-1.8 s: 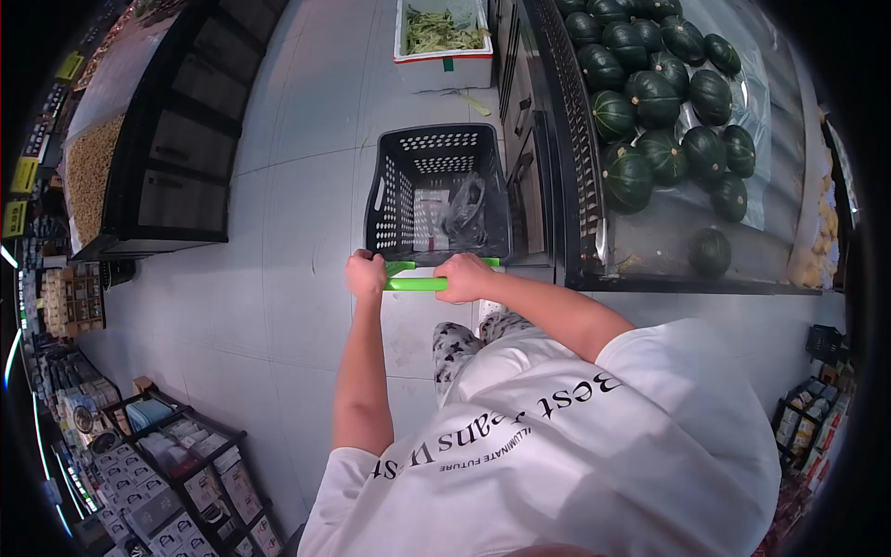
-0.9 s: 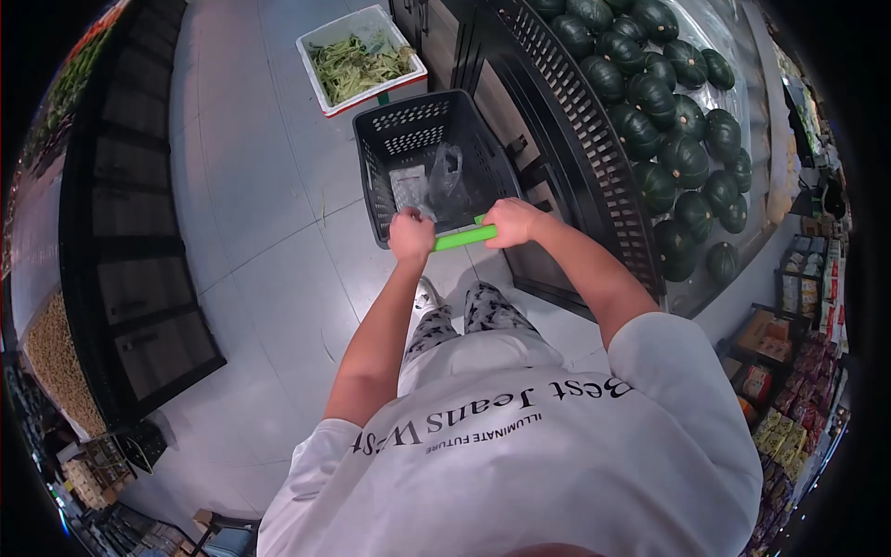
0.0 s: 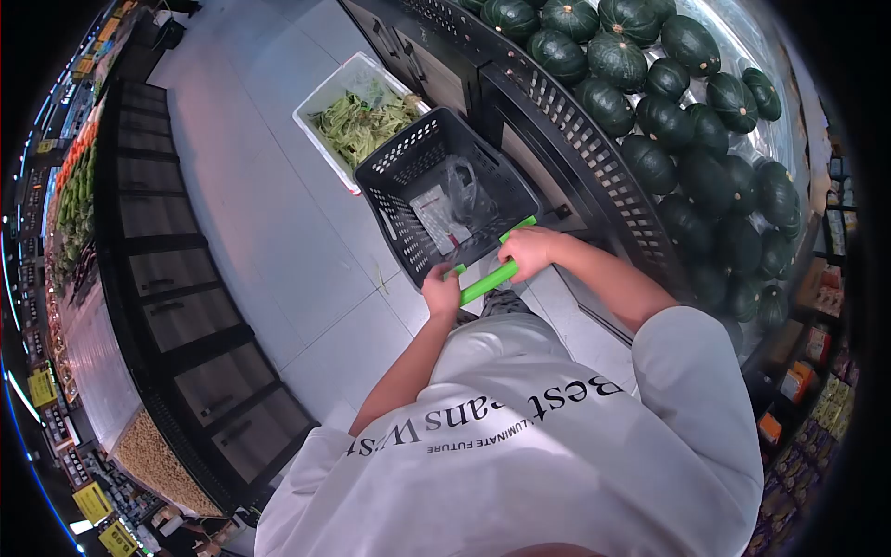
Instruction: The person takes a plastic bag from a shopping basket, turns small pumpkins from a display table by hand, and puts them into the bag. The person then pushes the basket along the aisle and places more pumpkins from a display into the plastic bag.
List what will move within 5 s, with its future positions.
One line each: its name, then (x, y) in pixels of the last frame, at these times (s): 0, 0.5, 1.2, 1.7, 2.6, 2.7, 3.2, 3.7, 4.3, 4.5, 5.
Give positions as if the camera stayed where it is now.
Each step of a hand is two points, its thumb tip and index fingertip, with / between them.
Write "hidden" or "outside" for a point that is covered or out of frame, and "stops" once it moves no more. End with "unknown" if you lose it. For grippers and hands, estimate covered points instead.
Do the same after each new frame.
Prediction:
black shopping basket with green handle: (445, 195) (430, 179) (417, 181) (439, 193) stops
clear plastic bag: (466, 189) (466, 189) (466, 189) (466, 189) (484, 206) (481, 204) (481, 232) (464, 229) (408, 204) (398, 202) (480, 266)
small dark green pumpkin: hidden hidden hidden hidden hidden hidden (431, 192) (401, 179) (304, 145) (296, 174) (522, 438)
left hand: (451, 273)/(449, 265) (457, 260)/(455, 249) (388, 237)/(385, 250) (433, 211)/(429, 206) (444, 185)/(440, 196) (443, 180)/(437, 193) (427, 201)/(428, 202) (389, 182)/(390, 179) (276, 165)/(274, 160) (254, 198)/(249, 180) (425, 358)/(436, 345)
right hand: (517, 281)/(513, 266) (504, 261)/(502, 248) (505, 257)/(500, 261) (445, 209)/(453, 210) (461, 194)/(462, 200) (457, 199)/(463, 204) (449, 214)/(454, 219) (413, 204)/(420, 212) (365, 216)/(363, 218) (382, 268)/(379, 270) (572, 423)/(566, 409)

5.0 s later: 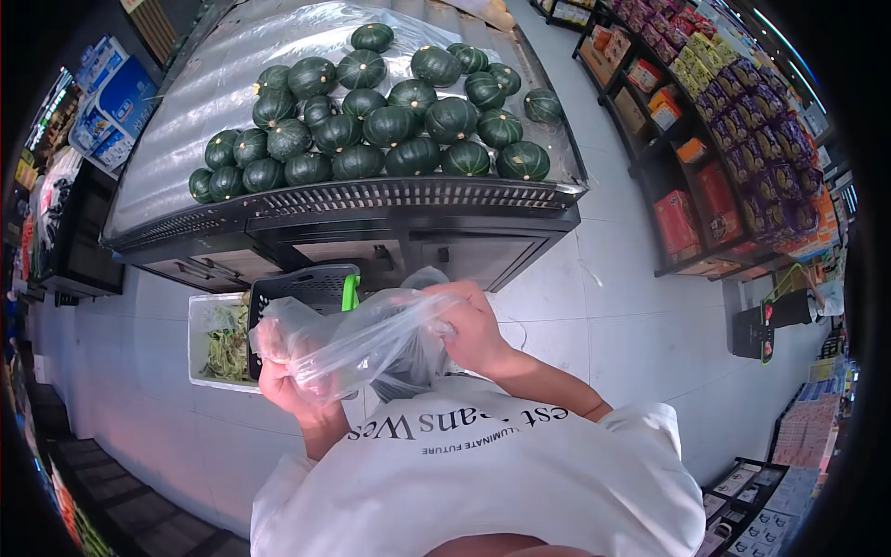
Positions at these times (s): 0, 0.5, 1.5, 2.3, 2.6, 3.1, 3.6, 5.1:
clear plastic bag: (369, 338) (393, 75) (388, 53) (380, 53) (375, 44) (356, 25) (375, 62) (373, 54)
small dark green pumpkin: (404, 355) (389, 146) (378, 94) (388, 80) (383, 79) (377, 81) (372, 83) (379, 91)
left hand: (282, 365)/(270, 347) (298, 83)/(316, 33) (347, 4)/(352, 3) (400, 107)/(368, 61) (396, 101)/(359, 72) (383, 81)/(360, 44) (388, 98)/(347, 91) (378, 118)/(367, 63)
right hand: (425, 311)/(412, 311) (502, 39)/(492, 39) outside/(443, 1) (443, 37)/(448, 40) (410, 27)/(416, 22) (361, 84)/(357, 81) (403, 79)/(400, 59) (385, 114)/(372, 64)

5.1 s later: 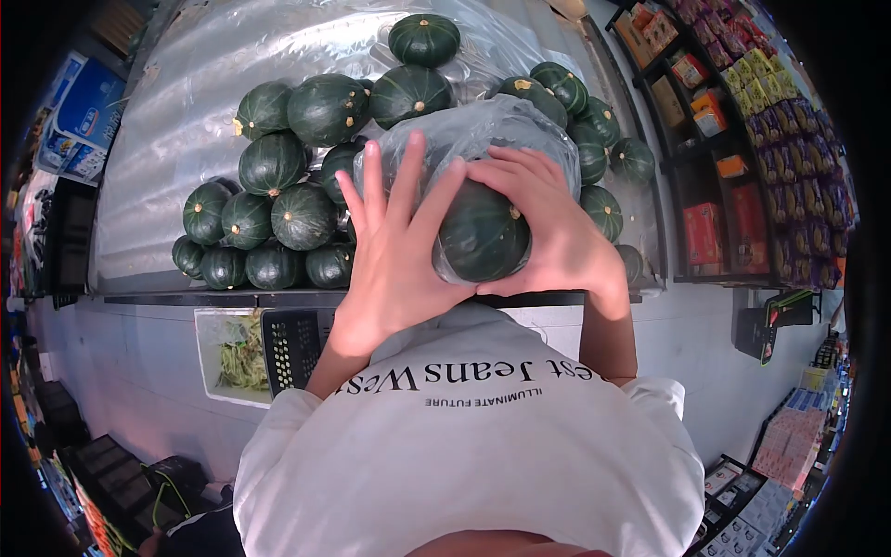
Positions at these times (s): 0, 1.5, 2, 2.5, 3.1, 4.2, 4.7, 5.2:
clear plastic bag: (473, 146) (493, 229) stops
small dark green pumpkin: (482, 231) (586, 103) (593, 116) (575, 113) (568, 114) (492, 56) (476, 67) (491, 67)
left hand: (471, 268)/(461, 166) (574, 176)/(538, 21) (580, 187)/(548, 33) (559, 172)/(550, 59) (549, 157)/(542, 66) (492, 108)/(448, 67) (494, 117)/(456, 65) (503, 119)/(476, 82)
right hand: (488, 276)/(473, 173) (658, 124)/(581, 64) (664, 141)/(580, 78) (563, 135)/(591, 88) (523, 140)/(604, 90) (485, 88)/(496, 26) (480, 96)/(474, 39) (519, 81)/(527, 21)

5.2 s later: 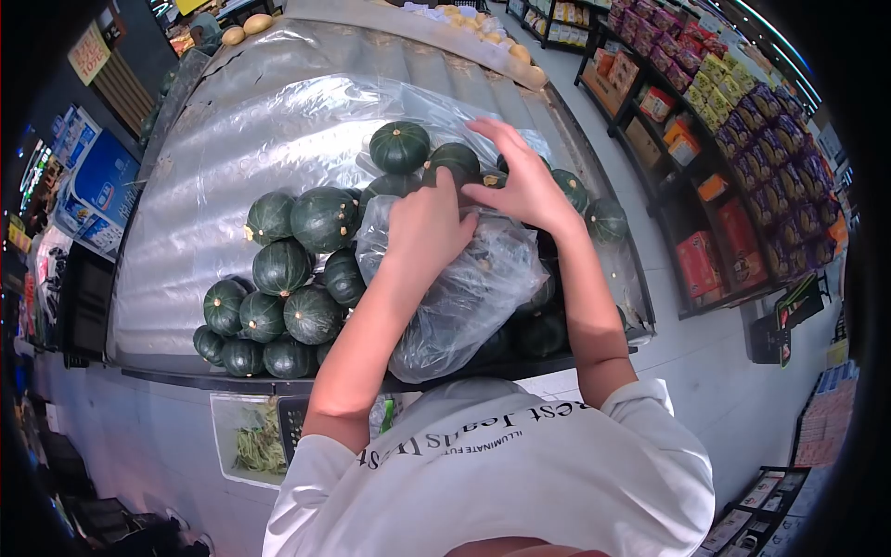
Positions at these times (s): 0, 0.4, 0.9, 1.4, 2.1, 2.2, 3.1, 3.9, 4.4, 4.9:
clear plastic bag: (457, 290) (447, 305) (445, 301) (449, 300) (449, 311) (449, 309) (447, 307) (452, 311) (450, 316) (454, 322)
small dark green pumpkin: hidden (495, 262) (496, 270) (487, 256) (497, 272) (497, 271) (510, 257) (498, 246) (479, 225) (484, 222)
left hand: (468, 217)/(441, 187) (471, 225)/(466, 199) (482, 256)/(482, 238) (489, 263)/(476, 234) (502, 310)/(518, 221) (504, 310)/(520, 216) (518, 299)/(529, 199) (512, 291)/(506, 189) (497, 256)/(458, 148) (502, 264)/(448, 150)
right hand: (476, 182)/(474, 125) (479, 274)/(482, 250) (495, 293)/(492, 245) (537, 290)/(533, 255) (544, 288)/(543, 270) (538, 272)/(543, 256) (532, 262)/(540, 269) (533, 272)/(527, 279) (536, 285)/(535, 249) (504, 250)/(487, 210)

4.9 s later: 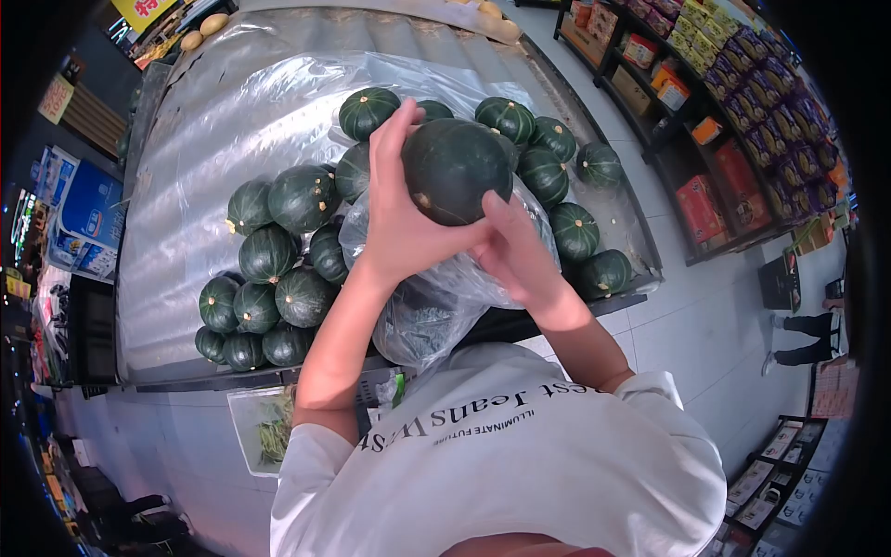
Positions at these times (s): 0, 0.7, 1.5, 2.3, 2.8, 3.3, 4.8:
small dark green pumpkin: (457, 171) (534, 163) (493, 160) (490, 170) (447, 181) (472, 162) (370, 130)
left hand: (484, 215)/(403, 100) (440, 160)/(400, 100) (491, 224)/(438, 110) (503, 225)/(442, 117) (431, 166)/(376, 100) (391, 150)/(404, 104) (312, 135)/(372, 107)
right hand: (481, 197)/(461, 160) (601, 182)/(504, 137) (473, 221)/(555, 117) (547, 146)/(490, 139) (514, 163)/(452, 157) (534, 148)/(472, 136) (475, 154)/(476, 97)

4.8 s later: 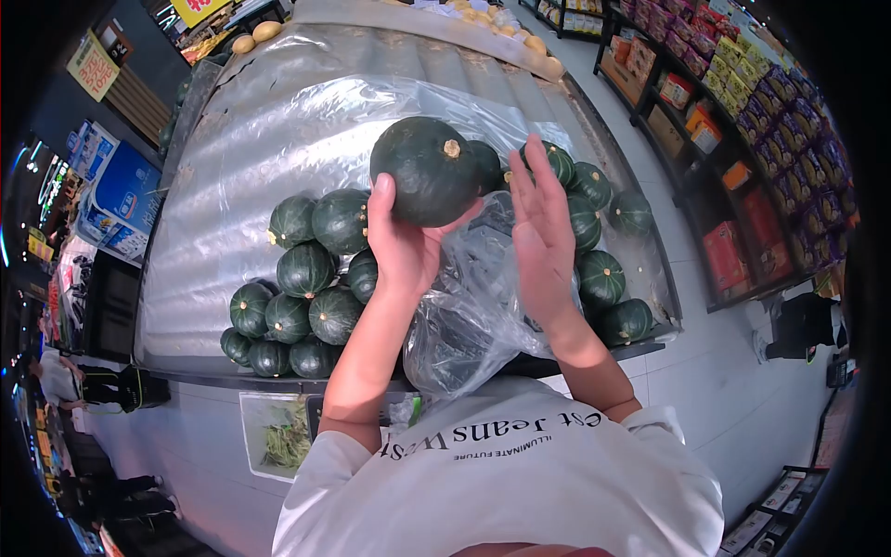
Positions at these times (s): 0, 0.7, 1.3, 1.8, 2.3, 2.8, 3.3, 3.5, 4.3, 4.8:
small dark green pumpkin: (425, 171) (441, 197) (512, 194) (474, 189) (465, 191) (469, 199) (516, 210) (539, 213) (488, 213) (490, 219)
left hand: (371, 172)/(426, 147) (441, 239)/(374, 154) (518, 262)/(448, 153) (428, 186)/(461, 158) (411, 182)/(476, 168) (442, 207)/(463, 166) (514, 247)/(456, 162) (501, 243)/(458, 164) (475, 228)/(455, 158) (496, 226)/(466, 166)
right hand: (524, 212)/(527, 153) (536, 216)/(530, 160) (569, 196)/(507, 171) (592, 225)/(548, 156) (538, 222)/(574, 147) (558, 204)/(550, 179) (579, 216)/(528, 179) (595, 217)/(544, 180) (544, 232)/(544, 154) (507, 238)/(520, 176)

